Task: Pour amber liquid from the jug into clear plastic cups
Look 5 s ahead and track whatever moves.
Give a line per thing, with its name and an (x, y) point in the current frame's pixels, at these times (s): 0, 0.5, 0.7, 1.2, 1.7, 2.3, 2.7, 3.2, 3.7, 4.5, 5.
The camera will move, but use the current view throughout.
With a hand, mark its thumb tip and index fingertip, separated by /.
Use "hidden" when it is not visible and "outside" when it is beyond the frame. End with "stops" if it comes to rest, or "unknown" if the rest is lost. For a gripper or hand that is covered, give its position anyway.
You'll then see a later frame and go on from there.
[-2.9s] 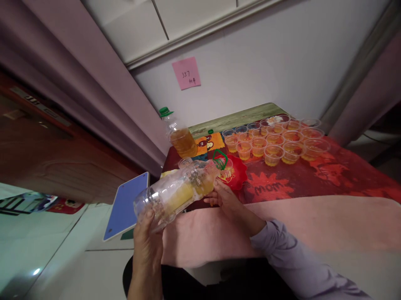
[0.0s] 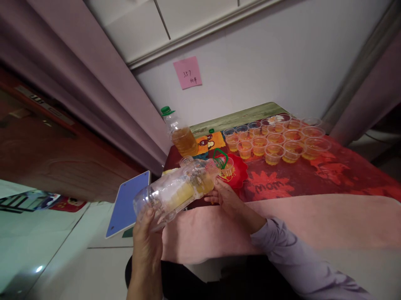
clear plastic jug with green handle: (177, 191) (178, 186) (176, 188) (161, 192) (160, 192) (161, 193) (161, 194) (161, 191) (164, 192) (171, 189) (173, 190)
clear plastic cup: (227, 169) (227, 169) (227, 169) (227, 169) (225, 167) (256, 156) stops
clear plastic cup: hidden hidden hidden hidden hidden hidden hidden (188, 167) (189, 166) (215, 164) (224, 169)
right hand: (211, 180)/(207, 181) (211, 181)/(206, 173) (211, 184)/(204, 176) (201, 204)/(200, 201) (221, 171)/(226, 157) (249, 159)/(254, 147) (252, 159)/(260, 142) (193, 170)/(191, 168) (191, 167)/(189, 169) (216, 164)/(216, 166) (228, 172)/(224, 172)

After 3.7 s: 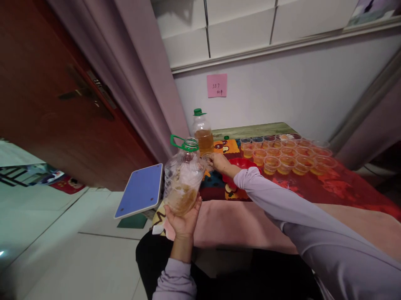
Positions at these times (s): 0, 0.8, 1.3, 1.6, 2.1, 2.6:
clear plastic jug with green handle: (185, 179) (191, 178) (193, 179) (194, 179) (199, 180) (199, 179)
clear plastic cup: (209, 161) (235, 161) (240, 168) (240, 167) stops
left hand: (165, 206)/(177, 191) (167, 204)/(177, 191) (169, 203)/(179, 190) (169, 203)/(181, 190) (172, 204)/(182, 191) (175, 195)/(178, 189)
right hand: (210, 162)/(208, 164) (236, 162)/(235, 164) (244, 172)/(240, 171) (242, 171)/(238, 167) (224, 177)/(219, 169) (224, 177)/(220, 169)

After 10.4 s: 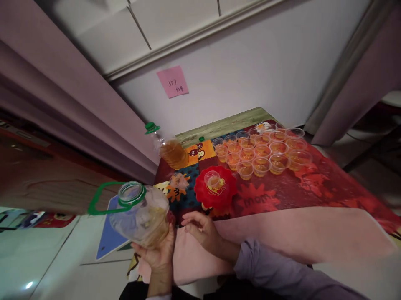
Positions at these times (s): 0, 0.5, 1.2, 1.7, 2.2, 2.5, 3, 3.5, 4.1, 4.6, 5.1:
clear plastic jug with green handle: (141, 215) (149, 212) (152, 212) (151, 212) (155, 209) (154, 212) (156, 210) (155, 212) (163, 208) (165, 207) (160, 217)
clear plastic cup: (213, 181) (212, 183) (222, 181) (275, 178) stops
clear plastic cup: hidden hidden hidden hidden hidden (173, 190) (179, 185) (176, 177) (215, 184) stops
left hand: (132, 247)/(147, 216) (134, 240)/(154, 215) (135, 238)/(152, 214) (132, 241)/(154, 213) (138, 239)/(156, 218) (137, 242)/(154, 219) (140, 241)/(157, 219) (136, 242)/(155, 221) (141, 240)/(157, 218) (141, 240)/(156, 218) (126, 245)/(141, 227)
right hand: (184, 227)/(182, 220) (207, 190)/(208, 172) (216, 186)/(219, 168) (267, 183)/(280, 166) (248, 187)/(256, 172) (185, 196)/(184, 192) (181, 189)/(182, 187) (177, 183)/(180, 183) (217, 190)/(216, 190) (211, 191)/(217, 174) (195, 220)/(197, 199)

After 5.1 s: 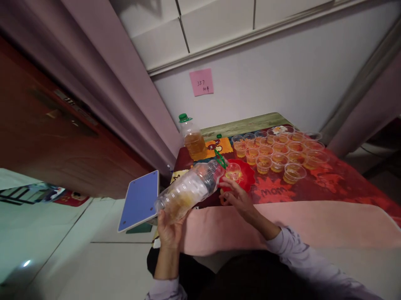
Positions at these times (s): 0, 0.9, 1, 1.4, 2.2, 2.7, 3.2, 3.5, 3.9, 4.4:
left hand: (161, 208)/(169, 199) (172, 201)/(172, 196) (173, 200)/(172, 195) (175, 198)/(170, 194) (175, 195)/(171, 194) (174, 194)/(169, 192) stops

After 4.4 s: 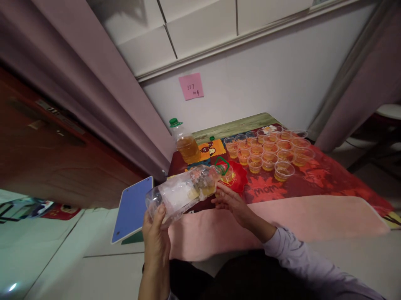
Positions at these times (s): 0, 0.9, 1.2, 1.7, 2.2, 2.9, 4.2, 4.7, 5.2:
clear plastic jug with green handle: (183, 193) (175, 194) (171, 196) (172, 196) (171, 195) (172, 196) (183, 194) (189, 196) (185, 198)
clear plastic cup: (228, 174) (228, 174) (225, 174) (234, 168) (265, 177) stops
clear plastic cup: hidden hidden hidden hidden hidden (192, 175) (225, 176) stops
left hand: (164, 202)/(158, 198) (158, 218)/(174, 201) (157, 222)/(171, 201) (158, 221)/(172, 200) (157, 222)/(172, 200) (159, 222)/(173, 203) (164, 219)/(175, 203) (165, 221)/(173, 205) (156, 219)/(161, 212)
right hand: (218, 193)/(214, 183) (220, 198)/(217, 188) (224, 179)/(225, 163) (230, 171)/(235, 153) (262, 179)/(265, 163) (216, 184)/(214, 172) (224, 180)/(231, 163) (212, 200)/(209, 182) (210, 193)/(206, 187)

